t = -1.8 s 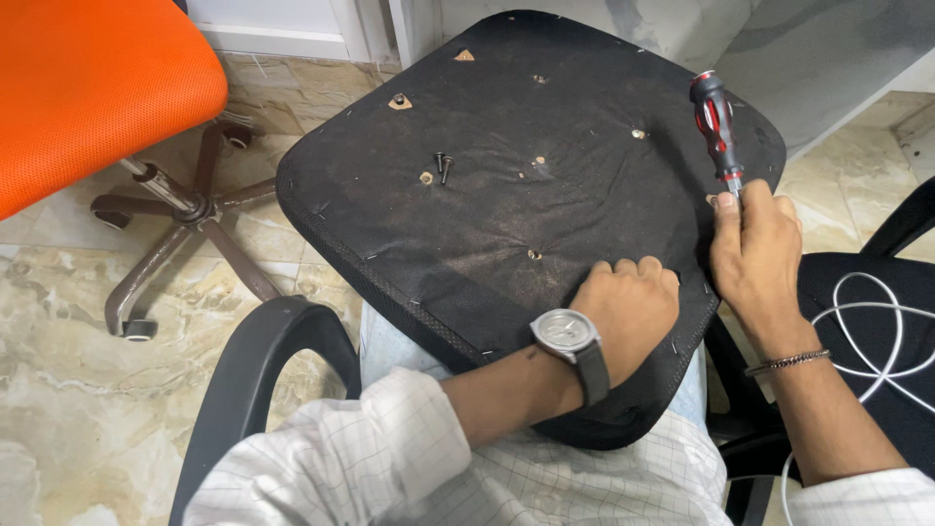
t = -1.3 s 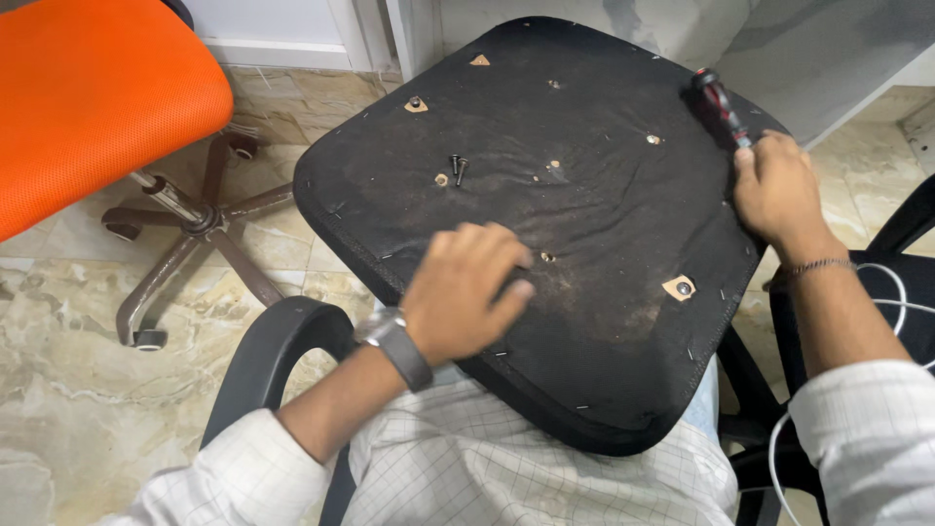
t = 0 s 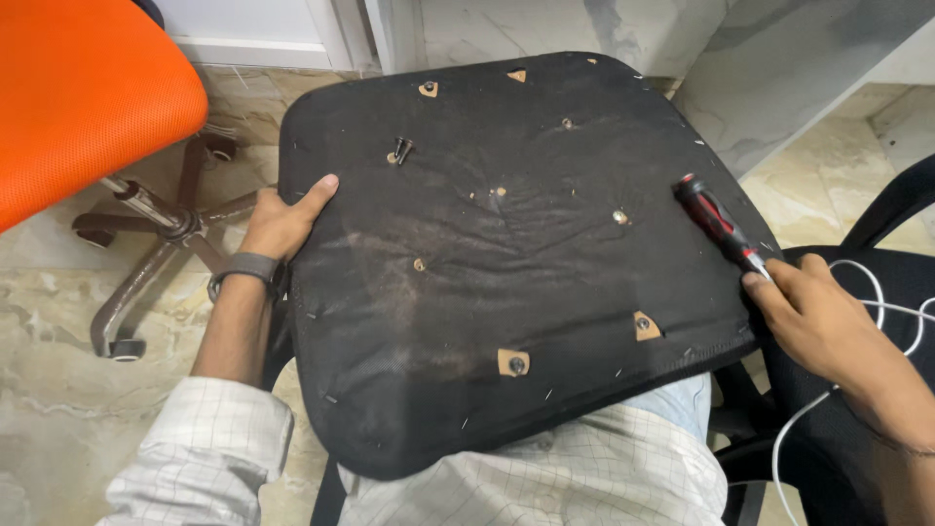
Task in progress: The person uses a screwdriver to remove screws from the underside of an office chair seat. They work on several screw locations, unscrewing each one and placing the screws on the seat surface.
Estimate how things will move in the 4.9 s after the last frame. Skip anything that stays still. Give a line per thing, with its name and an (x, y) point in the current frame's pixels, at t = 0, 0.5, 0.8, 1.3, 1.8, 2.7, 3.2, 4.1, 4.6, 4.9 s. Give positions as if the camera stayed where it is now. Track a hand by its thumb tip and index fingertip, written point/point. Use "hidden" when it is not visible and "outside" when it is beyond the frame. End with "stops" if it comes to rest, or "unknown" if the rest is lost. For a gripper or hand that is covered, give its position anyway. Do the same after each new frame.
black office chair seat: (514, 251) (516, 231) (513, 228) (508, 243) stops
red and black screwdriver: (726, 234) (708, 219) (708, 203) (683, 176) (631, 249) (581, 250) (579, 268) (599, 255) (589, 248) (586, 266)
left hand: (331, 179)/(295, 193) (343, 165)/(299, 164) (408, 265)/(385, 208) (508, 347)/(506, 333) (506, 351)/(500, 336) (511, 354)/(496, 342) (516, 349)/(495, 340) (520, 358)/(506, 339) (516, 353)/(507, 336) (515, 351)/(501, 334)
right hand: (750, 276)/(765, 297) (726, 266)/(762, 276) (732, 249)/(762, 265) (712, 229)/(701, 257) (546, 308)/(547, 312) (516, 314)/(515, 323) (512, 334)/(521, 327) (527, 324)/(533, 316) (520, 321)/(529, 316) (512, 331)/(525, 329)

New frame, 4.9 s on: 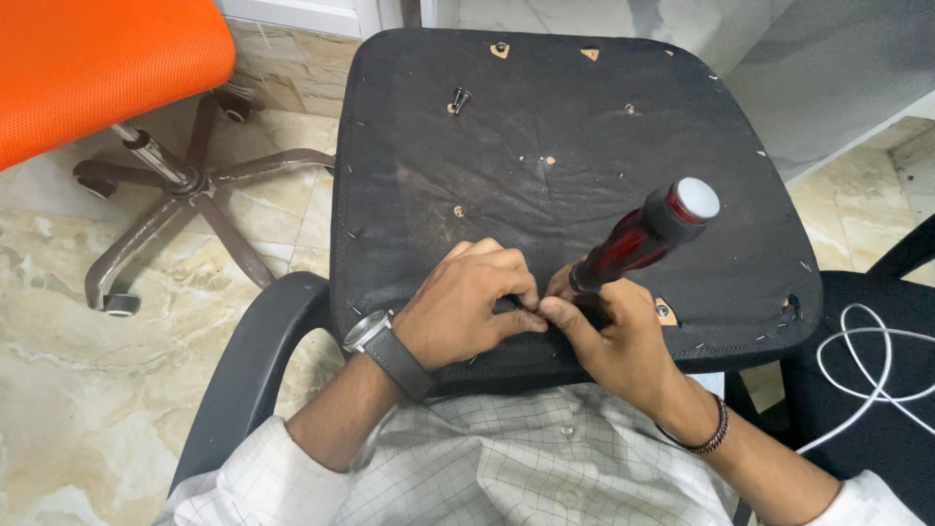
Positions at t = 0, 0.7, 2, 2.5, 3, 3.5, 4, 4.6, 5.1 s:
red and black screwdriver: (625, 248) (609, 238) (624, 171) (635, 166) (648, 235) (615, 275) (579, 262) (615, 235) (639, 268)
left hand: (543, 328)/(530, 310) (546, 329)/(525, 314) (551, 335)/(525, 315) (541, 325)/(535, 315) (526, 339)/(520, 317) (515, 314)/(524, 310) (529, 331)/(523, 312) (545, 336)/(522, 321) (544, 339)/(530, 317)
right hand: (543, 308)/(555, 307) (549, 306)/(548, 287) (576, 277)/(569, 282) (584, 272)/(586, 268) (551, 307)/(548, 300) (539, 324)/(537, 319) (533, 327)/(534, 314) (539, 313)/(537, 300) (553, 314)/(542, 313)

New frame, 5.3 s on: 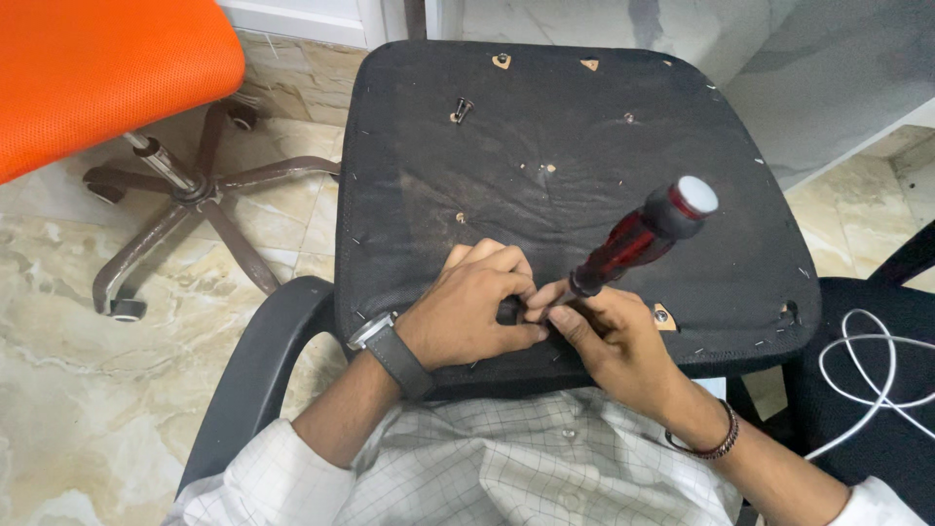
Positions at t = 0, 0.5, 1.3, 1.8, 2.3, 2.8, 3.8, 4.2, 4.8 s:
red and black screwdriver: (624, 248) (648, 303) (653, 259) (659, 266) (653, 275) (653, 278) (646, 287) (607, 244) (635, 256)
right hand: (552, 313)/(535, 304) (545, 315)/(552, 312) (562, 296)/(547, 303) (564, 298)/(550, 308) (555, 305)/(544, 313) (554, 313)/(553, 306) (550, 313)/(545, 309) (550, 304)/(550, 299) (549, 304)/(545, 297)

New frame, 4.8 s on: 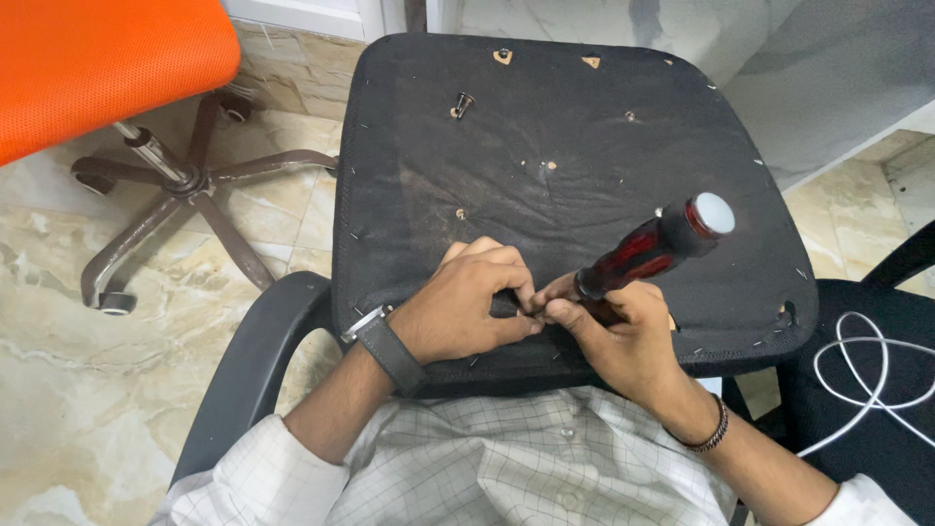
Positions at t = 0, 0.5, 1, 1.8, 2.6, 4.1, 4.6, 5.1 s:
red and black screwdriver: (636, 257) (605, 258) (625, 244) (619, 238) (632, 254) (678, 268) (641, 247) (630, 260)
left hand: (540, 332)/(524, 319) (543, 334)/(524, 318) (544, 332)/(525, 316) (545, 333)/(520, 315) (543, 331)/(522, 311) (512, 312)/(524, 308) (529, 323)/(526, 309) (527, 322)/(528, 308)

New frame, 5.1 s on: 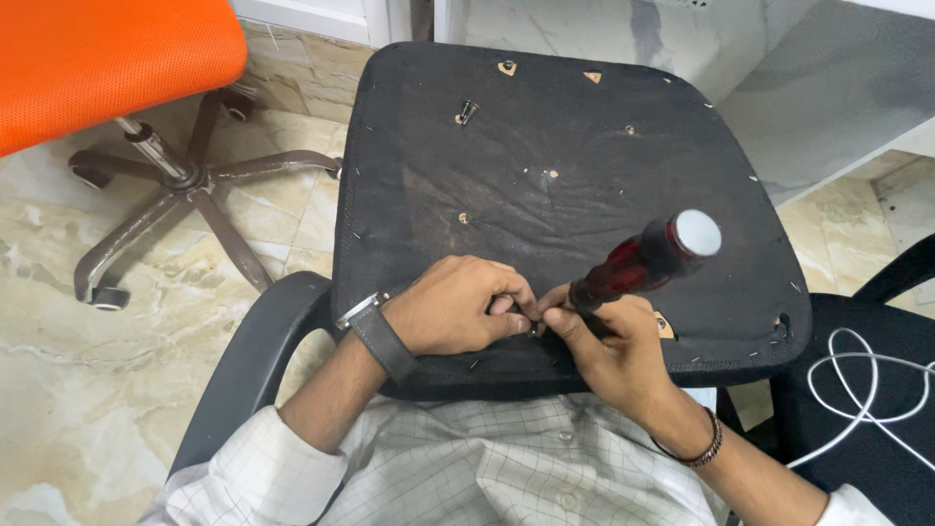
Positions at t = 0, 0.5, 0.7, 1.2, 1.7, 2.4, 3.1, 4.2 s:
red and black screwdriver: (628, 270) (628, 276) (626, 290) (618, 285) (590, 279) (617, 291) (601, 289) (622, 272)
right hand: (548, 313)/(541, 313) (544, 315)/(537, 312) (544, 319)/(537, 314) (540, 325)/(534, 319) stops

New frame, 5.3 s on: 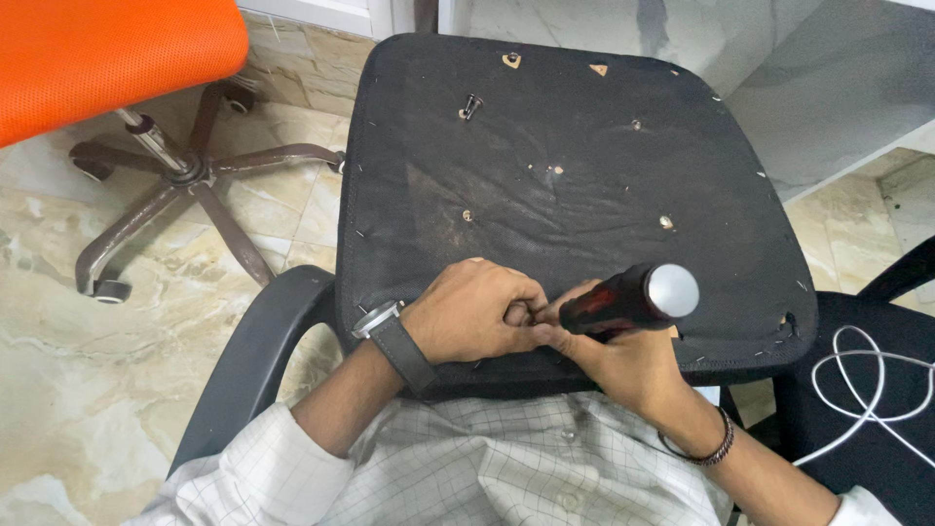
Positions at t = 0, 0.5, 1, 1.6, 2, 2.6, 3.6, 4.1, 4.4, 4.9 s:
red and black screwdriver: (615, 304) (602, 253) (654, 286) (642, 315) (613, 305) (650, 319) (515, 300) (637, 250) (647, 256) (636, 296)
right hand: (541, 332)/(552, 319) (548, 329)/(545, 319) (557, 328)/(546, 324) (546, 338)/(549, 329) (550, 341)/(546, 330) (547, 336)/(553, 328) (533, 343)/(541, 326) (562, 316)/(575, 297) (562, 311)/(573, 303) (561, 333)/(557, 319)

